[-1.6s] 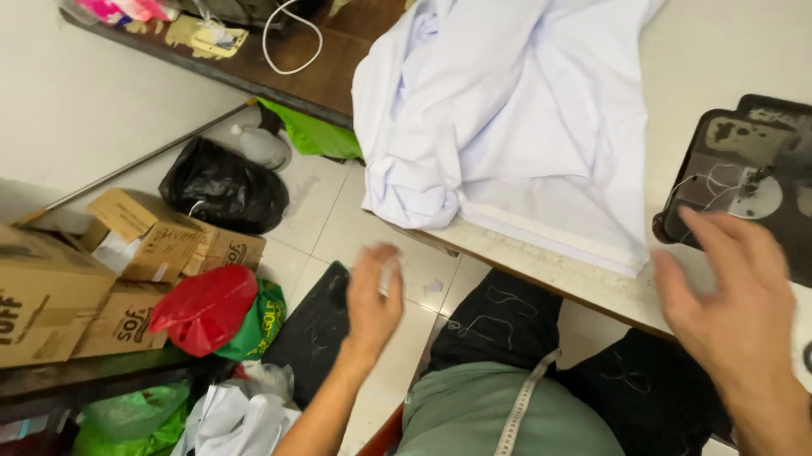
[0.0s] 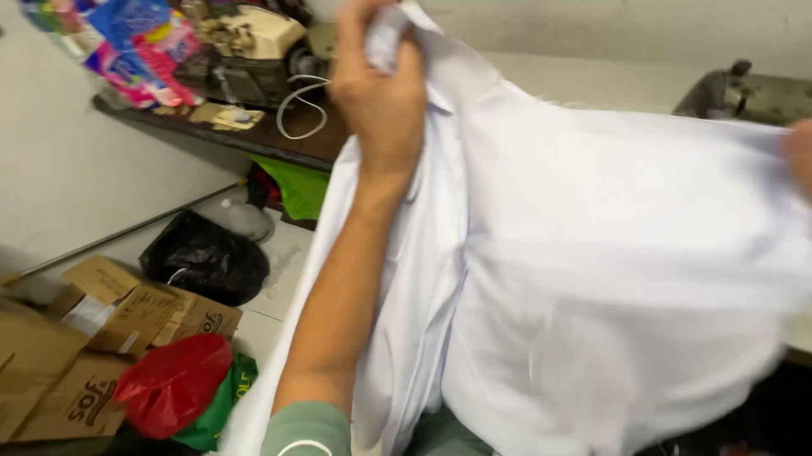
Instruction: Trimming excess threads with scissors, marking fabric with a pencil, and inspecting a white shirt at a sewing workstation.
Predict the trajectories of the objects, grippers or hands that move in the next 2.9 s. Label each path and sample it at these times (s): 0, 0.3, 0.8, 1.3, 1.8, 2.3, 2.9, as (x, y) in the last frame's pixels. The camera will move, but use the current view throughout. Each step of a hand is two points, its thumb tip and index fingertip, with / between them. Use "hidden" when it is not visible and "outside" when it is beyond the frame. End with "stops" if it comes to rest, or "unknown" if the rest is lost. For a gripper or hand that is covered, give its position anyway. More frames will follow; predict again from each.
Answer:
white shirt: (546, 253) (537, 289) (554, 297) (583, 335) (588, 334) (584, 347) (570, 342)
metal tailor's scissors: (772, 267) (772, 267) (772, 267) (772, 267) (772, 267) (748, 301) (625, 326)
left hand: (401, 42)/(390, 3) (518, 202)/(516, 170) (489, 177)/(495, 186) (641, 269)/(648, 240) (622, 257)/(622, 236) (596, 266)/(600, 277) (592, 272)/(593, 279)
right hand: (760, 170)/(757, 173) (644, 232)/(648, 226) (645, 250)/(643, 242) (645, 253)/(642, 249) (643, 255)/(636, 246) (730, 234)/(789, 223) (610, 326)/(627, 319)

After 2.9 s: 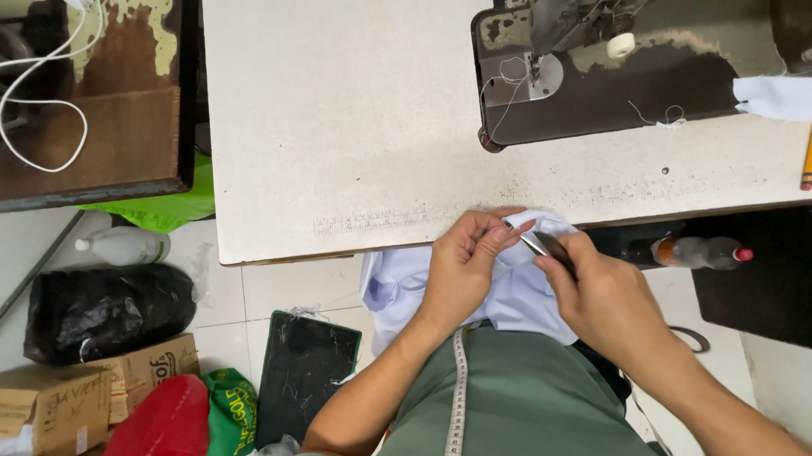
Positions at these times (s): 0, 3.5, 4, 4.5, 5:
white shirt: (507, 289) (379, 349) stops
navy garment with emblem patch: hidden outside outside (352, 413) (454, 287)
left hand: (505, 227)/(509, 236) outside outside outside (435, 421)/(413, 400)

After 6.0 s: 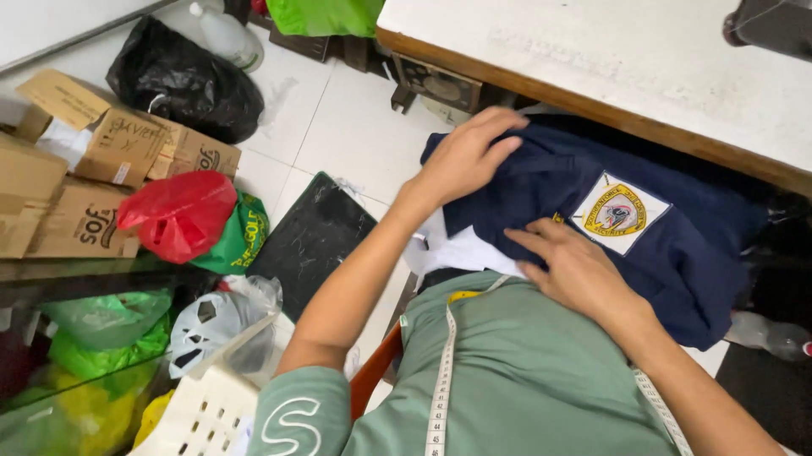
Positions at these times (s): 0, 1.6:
navy garment with emblem patch: (603, 215) outside
left hand: (521, 146)/(529, 123) (462, 133)/(462, 116)

